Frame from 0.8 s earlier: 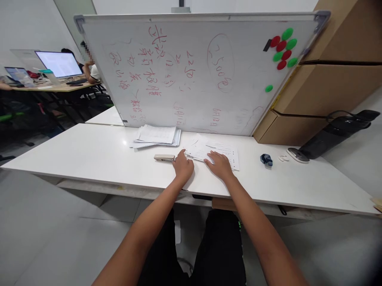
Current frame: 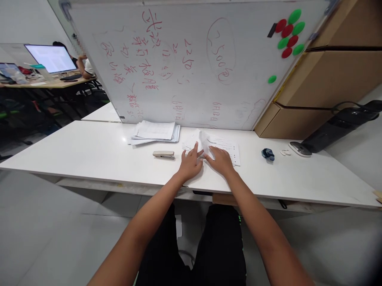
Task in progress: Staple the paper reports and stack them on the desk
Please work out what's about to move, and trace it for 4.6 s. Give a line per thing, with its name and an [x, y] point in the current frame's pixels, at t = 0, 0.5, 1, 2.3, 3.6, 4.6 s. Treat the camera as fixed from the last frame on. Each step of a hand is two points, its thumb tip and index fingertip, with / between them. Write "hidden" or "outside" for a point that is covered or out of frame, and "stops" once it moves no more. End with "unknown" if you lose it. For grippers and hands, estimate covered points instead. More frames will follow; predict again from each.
printed paper report sheets: [214, 151] [214, 150] [213, 150] [213, 153] [199, 144] [196, 187]
left hand: [201, 160]/[198, 142] [198, 160]/[202, 148] [198, 160]/[201, 160] unknown
right hand: [205, 155]/[209, 147] [211, 153]/[208, 149] [207, 157]/[206, 151] [237, 161]/[230, 159] [202, 160]/[204, 152] [219, 202]/[203, 184]

